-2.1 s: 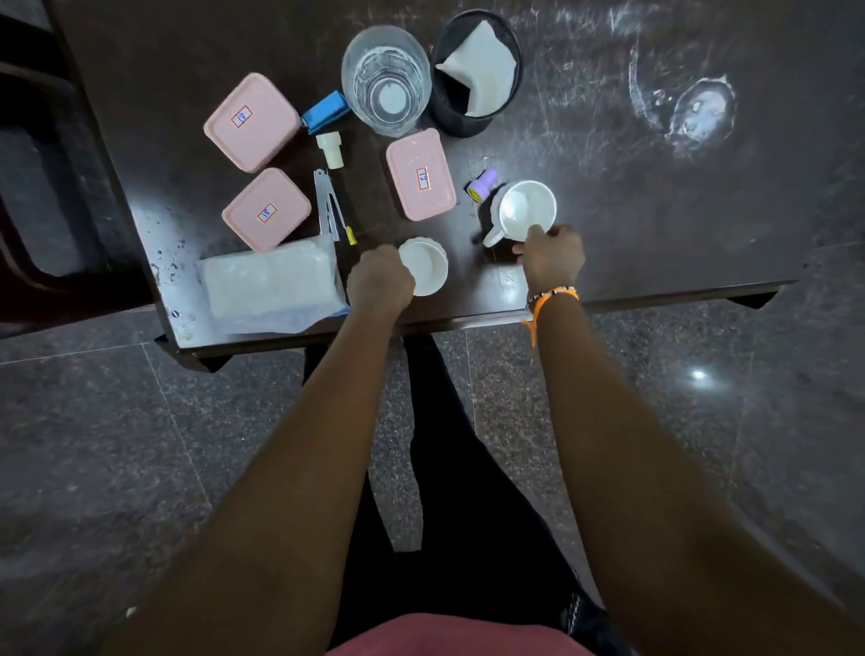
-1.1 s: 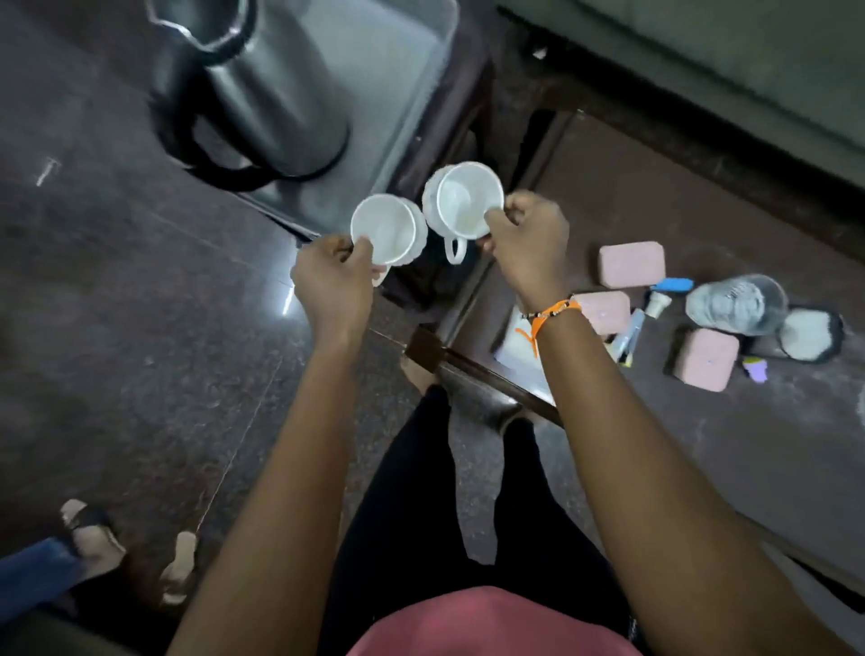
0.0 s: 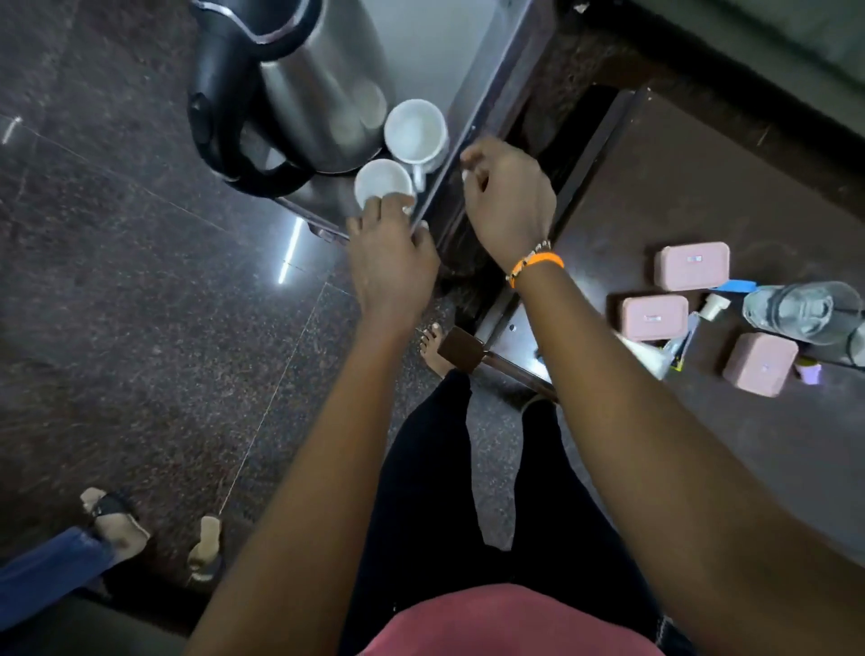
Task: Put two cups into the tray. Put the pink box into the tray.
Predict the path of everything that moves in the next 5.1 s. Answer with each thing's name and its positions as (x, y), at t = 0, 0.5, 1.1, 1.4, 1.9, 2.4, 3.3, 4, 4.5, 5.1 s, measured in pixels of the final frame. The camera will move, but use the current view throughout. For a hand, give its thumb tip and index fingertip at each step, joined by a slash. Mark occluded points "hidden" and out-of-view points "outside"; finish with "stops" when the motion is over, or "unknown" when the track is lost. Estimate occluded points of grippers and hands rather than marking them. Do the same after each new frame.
pink box: (653, 318) (653, 318) (666, 324) (682, 329) (606, 285) (457, 84) hidden hidden hidden hidden
pink box: (761, 364) (761, 364) (751, 359) (751, 367) (656, 287) (497, 75) (459, 37) (462, 56) stops
pink box: (692, 266) (692, 266) (692, 266) (692, 266) (692, 266) (692, 266) (692, 266) (696, 266) (681, 256) (475, 22)
small white bottle: (714, 307) (714, 307) (714, 307) (714, 307) (714, 307) (714, 307) (714, 307) (719, 303) (723, 301) (565, 129)
left hand: (414, 225)/(405, 202) (620, 363)/(626, 361) (651, 319)/(643, 296) (663, 314)/(660, 308) (580, 307)/(591, 276) (442, 95)/(460, 70) (461, 78)/(455, 29) (667, 283)/(678, 237) (686, 285)/(668, 236) (491, 83)/outside
right hand: (475, 170)/(467, 156) (702, 383)/(694, 372) (776, 389)/(776, 382) (761, 402)/(775, 396) (675, 322)/(684, 320) (512, 109)/(535, 117) (524, 128)/(514, 131) (722, 323)/(704, 292) (738, 311)/(721, 287) (568, 141)/(553, 99)

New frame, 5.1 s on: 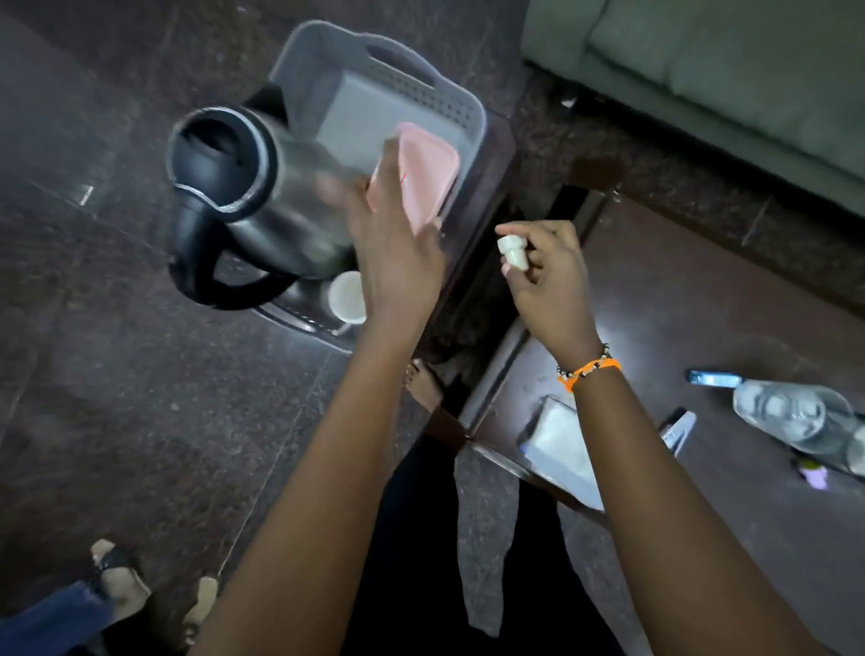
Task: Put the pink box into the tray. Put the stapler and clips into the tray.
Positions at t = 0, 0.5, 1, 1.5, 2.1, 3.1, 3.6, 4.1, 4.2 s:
pink box: (419, 176) (385, 109) (381, 143) (381, 151) stops
small white bottle: (514, 252) (479, 141) (436, 139) stops
blue stapler: (714, 379) (714, 379) (714, 379) (714, 379) (714, 379) (617, 355) (372, 188) (377, 192) (377, 194)
yellow and silver stapler: (679, 430) (679, 430) (679, 430) (679, 430) (679, 435) (665, 410) (470, 204) (362, 102) (355, 105)
left hand: (431, 228)/(387, 137) (379, 146)/(364, 91) (412, 172)/(398, 133) (484, 240)/(462, 178) (676, 416)/(694, 389) (606, 383)/(625, 375) (383, 237)/(387, 210) (375, 231)/(381, 213) (372, 236)/(382, 222)
right hand: (512, 267)/(496, 232) (470, 149)/(483, 122) (477, 128)/(457, 114) (578, 314)/(564, 300) (646, 448)/(661, 431) (684, 415)/(671, 393) (471, 217)/(456, 193) (371, 105)/(346, 98) (360, 107)/(339, 103)

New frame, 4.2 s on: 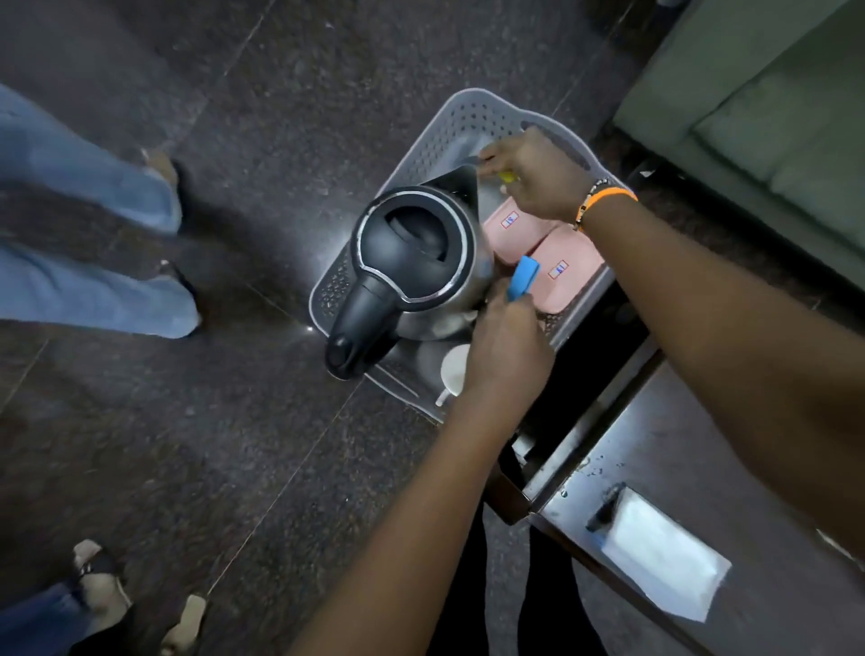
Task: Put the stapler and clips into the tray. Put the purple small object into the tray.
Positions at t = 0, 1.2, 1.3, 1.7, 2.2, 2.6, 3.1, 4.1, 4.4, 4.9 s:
blue stapler: (523, 277) (496, 194) (492, 195) (477, 197) stops
small purple object: outside outside outside outside outside outside (816, 598) (602, 209) (576, 228) (576, 228)
left hand: (524, 326)/(527, 308) (517, 341)/(533, 295) (515, 342)/(530, 295) (544, 342)/(562, 316) (759, 553)/(773, 553) (828, 619)/(836, 625) (781, 588)/(791, 587) (548, 326)/(555, 285) (547, 326)/(560, 289) (613, 499)/(623, 489)
right hand: (508, 180)/(481, 169) (506, 201)/(491, 184) (513, 193)/(493, 192) (618, 274)/(596, 259) (818, 577)/(802, 558) outside (840, 620)/(808, 588) (633, 221)/(614, 202) (636, 230)/(607, 212) (711, 499)/(692, 483)

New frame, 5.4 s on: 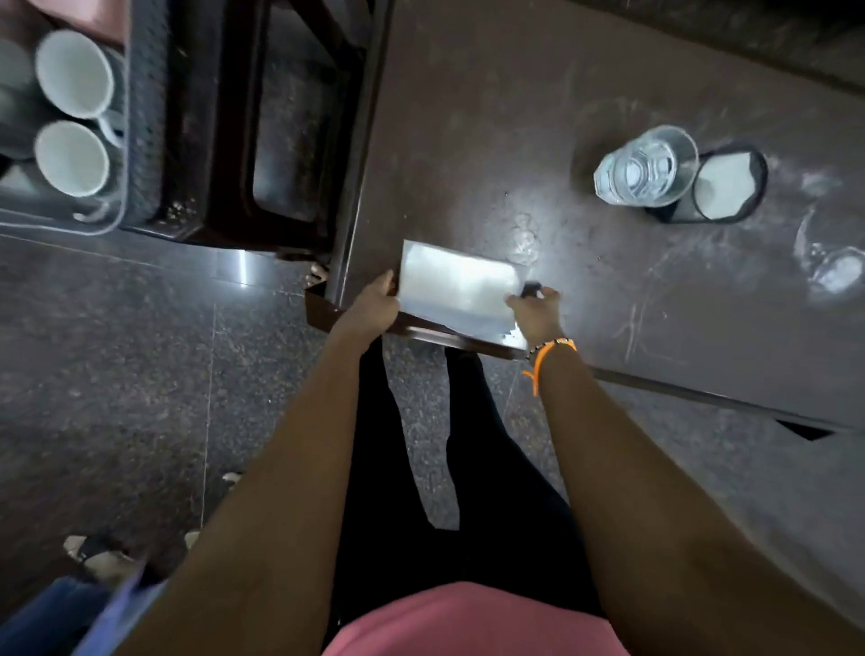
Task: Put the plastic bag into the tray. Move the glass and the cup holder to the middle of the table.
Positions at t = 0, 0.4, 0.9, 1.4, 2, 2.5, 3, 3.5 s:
white plastic bag: (459, 291) (461, 263) (319, 137) outside outside outside outside hidden
left hand: (395, 306)/(396, 277) (413, 279)/(408, 290) (245, 173)/(242, 177) (16, 55)/outside (40, 74)/(3, 43) (63, 85)/(61, 65) (385, 198)/(401, 196) (647, 232)/(615, 195)
right hand: (505, 301)/(527, 286) (495, 260)/(495, 249) (393, 142)/(402, 85) outside outside outside (538, 230)/(519, 216) (765, 230)/(771, 193)

